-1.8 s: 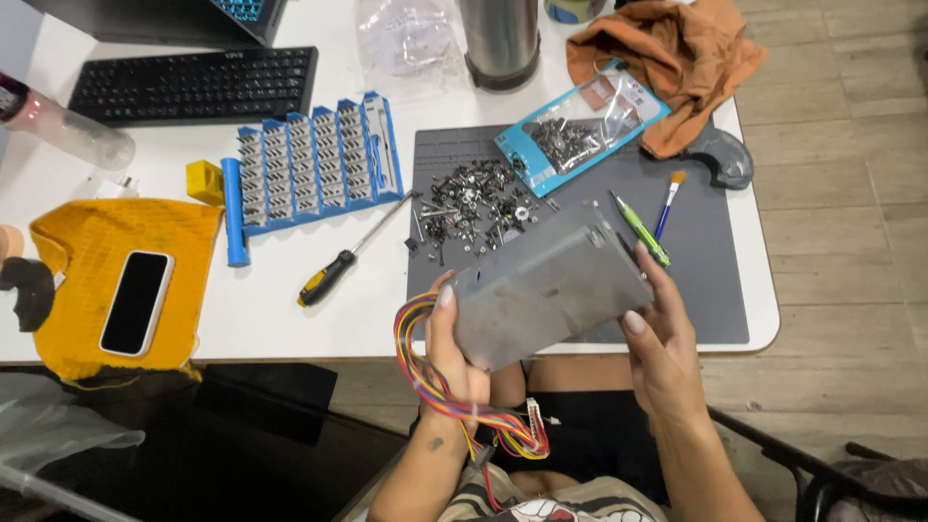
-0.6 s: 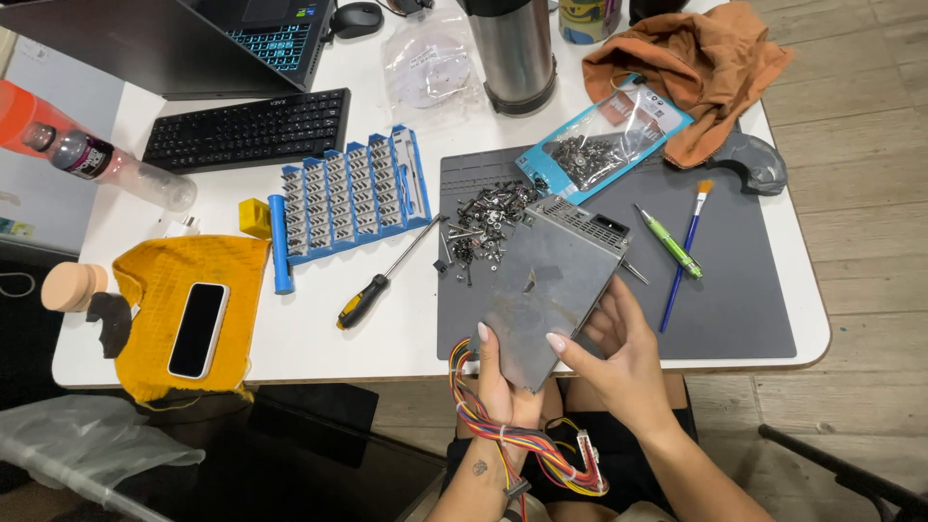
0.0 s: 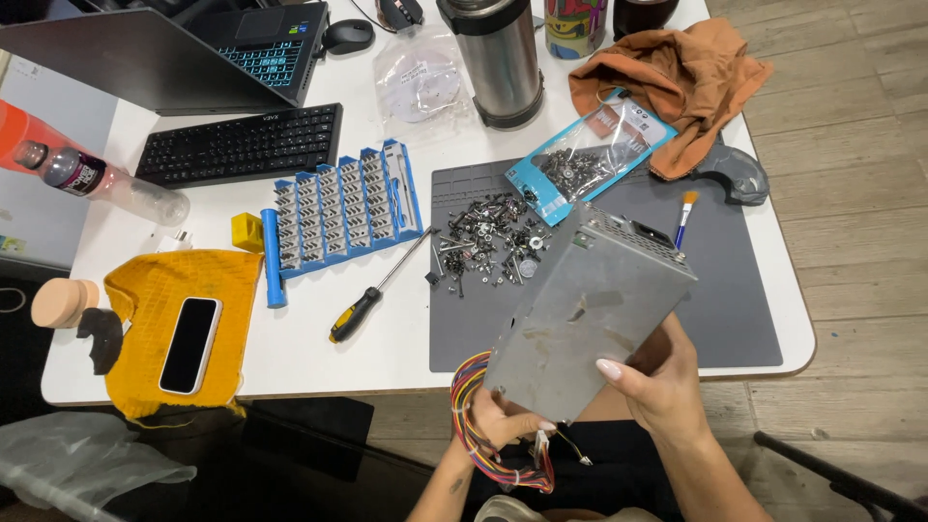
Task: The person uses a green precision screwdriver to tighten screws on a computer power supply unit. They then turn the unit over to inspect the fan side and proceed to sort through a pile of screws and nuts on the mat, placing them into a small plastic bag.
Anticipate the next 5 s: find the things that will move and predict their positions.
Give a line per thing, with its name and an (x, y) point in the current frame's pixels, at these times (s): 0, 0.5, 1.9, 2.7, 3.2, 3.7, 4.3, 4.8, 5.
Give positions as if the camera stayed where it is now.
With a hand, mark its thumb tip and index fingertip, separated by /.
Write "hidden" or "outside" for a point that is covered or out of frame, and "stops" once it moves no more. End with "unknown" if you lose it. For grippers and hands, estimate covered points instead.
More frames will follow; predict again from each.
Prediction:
grey metal power supply unit: (590, 315) (611, 338) (561, 392) (510, 370) (524, 356) (515, 351) (524, 354) (531, 353) (540, 382)
left hand: (546, 415)/(531, 362) (471, 392)/(607, 443) (544, 471)/(565, 421) (581, 428)/(553, 386) (593, 401)/(592, 380) (563, 436)/(560, 436) (490, 397)/(433, 308) (494, 392)/(450, 307) (501, 422)/(456, 330)
right hand: (603, 361)/(619, 297) (648, 374)/(621, 329) (559, 257)/(518, 278) (595, 375)/(570, 340) (591, 324)/(572, 309) (561, 403)/(571, 306) (602, 410)/(630, 308) (642, 405)/(670, 347) (661, 429)/(666, 370)

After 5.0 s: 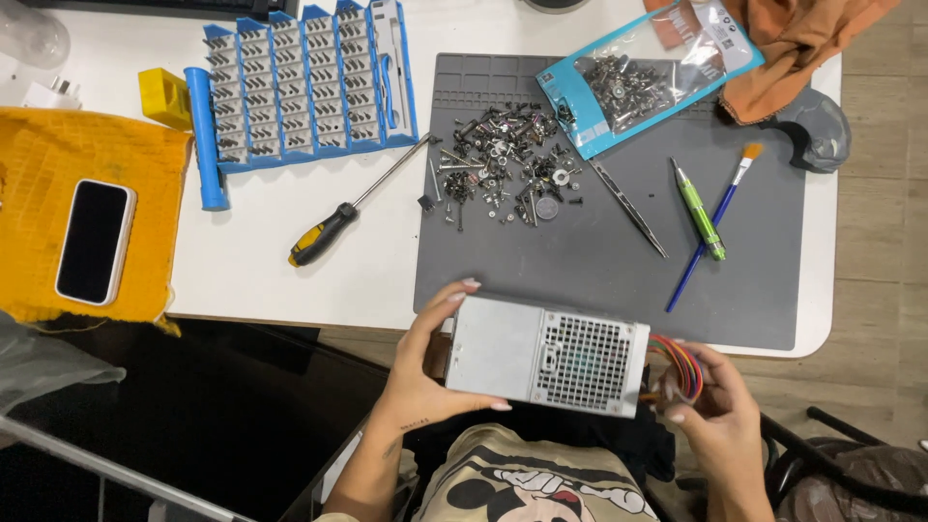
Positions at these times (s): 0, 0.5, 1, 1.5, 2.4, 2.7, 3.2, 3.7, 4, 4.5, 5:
grey metal power supply unit: (548, 357) (573, 398) (594, 369) (419, 327) (406, 313) stops
blue and clear plastic zip bag: (648, 74) (648, 74) (648, 74) (648, 74) (648, 74) (645, 60) (637, 67) (682, 26) (674, 35) (318, 134) (272, 231)
left hand: (504, 405)/(463, 295) (528, 451)/(549, 314) (549, 402)/(535, 244) (411, 373)/(415, 324) (416, 357)/(387, 394) (391, 379)/(368, 407) (419, 363)/(408, 364) (491, 325)/(475, 317) (562, 310)/(504, 154) (414, 213)/(247, 79) (303, 236)/(218, 172)
right hand: (660, 410)/(675, 348) (658, 497)/(640, 397) (639, 405)/(597, 351) (504, 395)/(498, 309) (534, 205)/(536, 192) (561, 135)/(596, 122) (618, 92)/(630, 105) outside/(749, 14) outside (408, 166)/(407, 172) (502, 170)/(500, 146)

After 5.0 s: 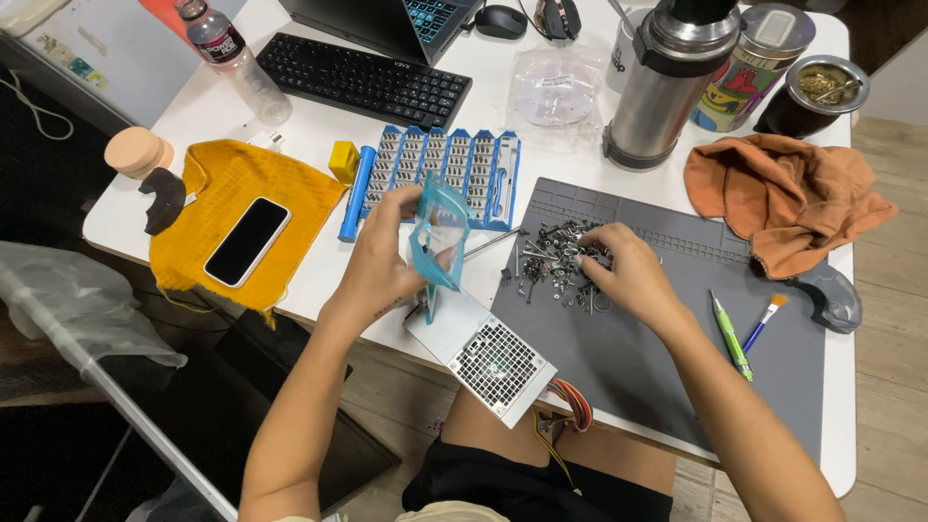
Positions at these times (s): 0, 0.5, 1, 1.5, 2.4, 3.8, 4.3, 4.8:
blue and clear plastic zip bag: (439, 244) (477, 230) (459, 213) (451, 213) (425, 198) (341, 221) (354, 213) (363, 215)
left hand: (454, 253)/(432, 197) (456, 259)/(480, 194) (478, 268)/(455, 163) (478, 271)/(452, 158) (409, 244)/(429, 155) (295, 227)/(366, 178) (305, 211)/(369, 157) (313, 217)/(378, 157)
right hand: (584, 259)/(584, 243) (514, 287)/(507, 268) (514, 242)/(518, 223) (505, 227)/(506, 222) (512, 253)/(516, 250) (446, 189)/(445, 189) (461, 200)/(466, 200) (455, 198)/(455, 196)

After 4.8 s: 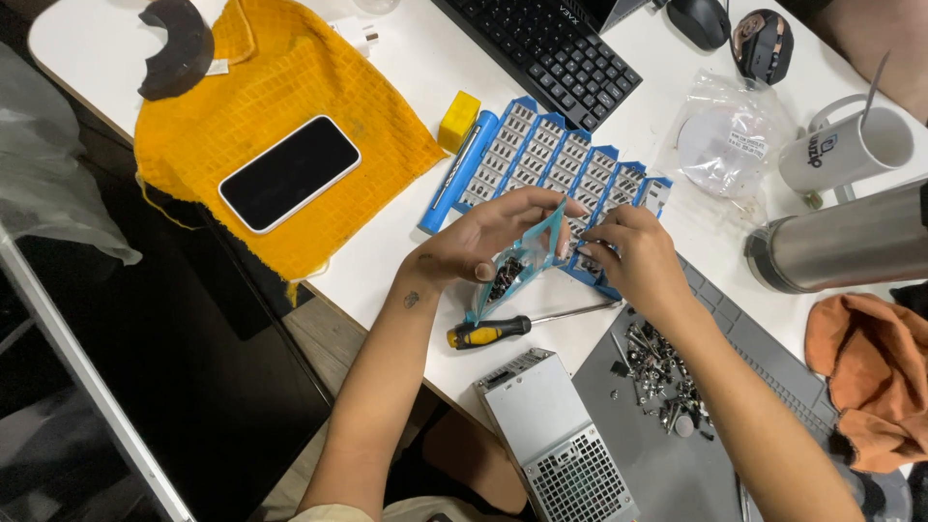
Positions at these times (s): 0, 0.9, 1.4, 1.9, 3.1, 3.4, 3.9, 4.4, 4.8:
blue and clear plastic zip bag: (516, 267) (654, 393) (694, 404) (715, 383) (677, 357) (664, 345) (682, 350) (706, 369) (710, 364)
pile of screws and nuts: (661, 377) (661, 377) (661, 377) (679, 392) (817, 481) (817, 481) (817, 481) (728, 400) (708, 365)
left hand: (482, 280)/(581, 205) (612, 482)/(718, 332) (681, 476)/(769, 350) (694, 443)/(775, 324) (699, 429)/(722, 421) (686, 407)/(705, 387) (708, 411)/(716, 398) (747, 433)/(727, 422) (735, 427)/(743, 414)
right hand: (587, 244)/(588, 240) (694, 329)/(683, 323) (684, 437)/(688, 418) (740, 401)/(754, 396) (713, 404)/(718, 377) (774, 402)/(783, 369) (720, 375)/(726, 334) (676, 439)/(736, 390) (666, 391)/(692, 390)

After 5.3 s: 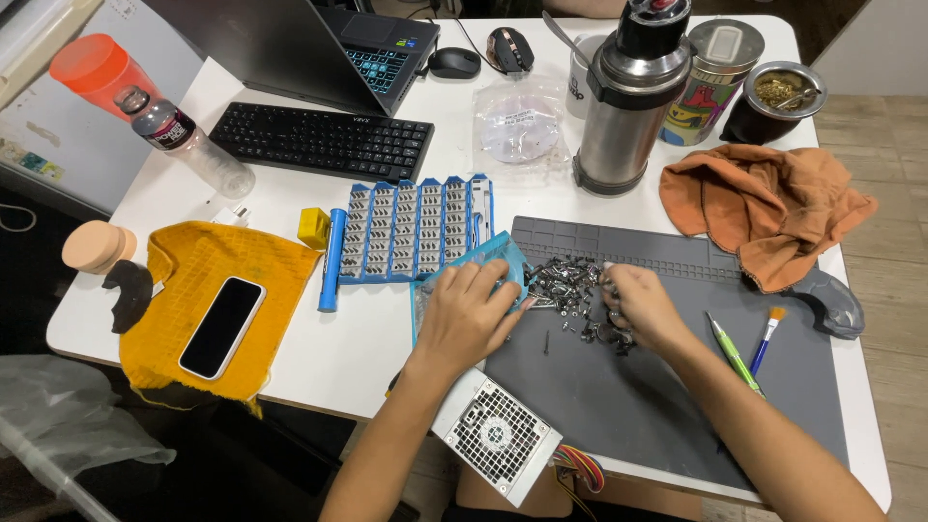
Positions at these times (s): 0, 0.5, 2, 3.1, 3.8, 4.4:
blue and clear plastic zip bag: (471, 278) (474, 275) (449, 275) (485, 265) (482, 270) (476, 268)
metal tweezers: (672, 351) (672, 351) (672, 351) (672, 351) (692, 315) (711, 326)
pile of screws and nuts: (577, 296) (579, 294) (567, 305) (597, 299) (597, 299) (556, 277)
left hand: (527, 301)/(514, 295) (531, 306)/(515, 296) (511, 297)/(504, 300) (504, 289)/(498, 290) stops
right hand: (605, 270)/(608, 288) (595, 248)/(599, 266) (492, 260)/(501, 259) (507, 239)/(508, 229) (719, 347)/(730, 350) (576, 307)/(590, 269)

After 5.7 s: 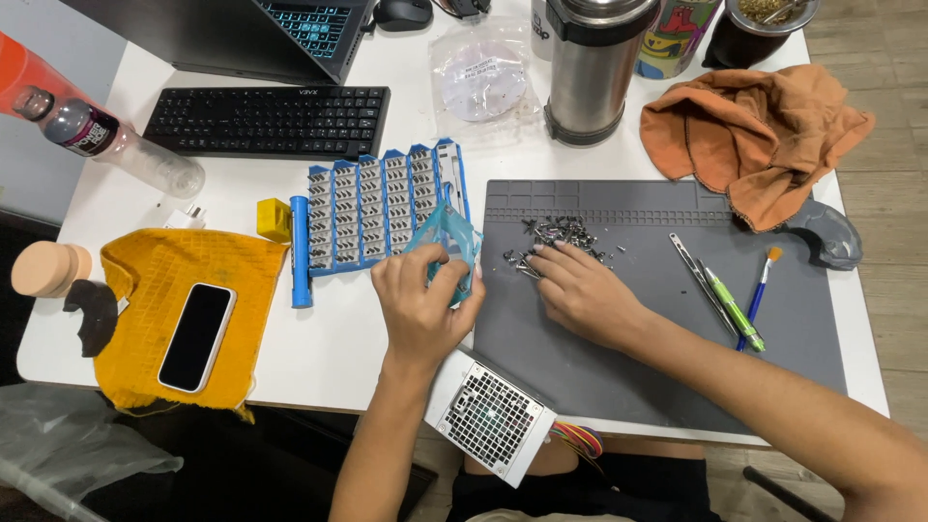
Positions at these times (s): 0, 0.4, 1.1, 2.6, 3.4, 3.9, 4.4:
blue and clear plastic zip bag: (444, 246) (448, 246) (428, 234) (492, 244) (492, 243) (488, 241) (480, 241)
pile of screws and nuts: (558, 242) (573, 240) (565, 246) (579, 294) (565, 308) (568, 295) (568, 295)
left hand: (473, 267)/(465, 272) (474, 268)/(465, 273) (453, 259)/(456, 263) (522, 301)/(499, 284) (533, 297)/(528, 278) (532, 296)/(528, 276) (522, 291)/(518, 276)
right hand: (541, 292)/(540, 283) (499, 277)/(500, 251) (539, 288)/(548, 281) (549, 235)/(551, 253) (524, 249)/(547, 249) (527, 247)/(533, 233) (505, 237)/(516, 230)

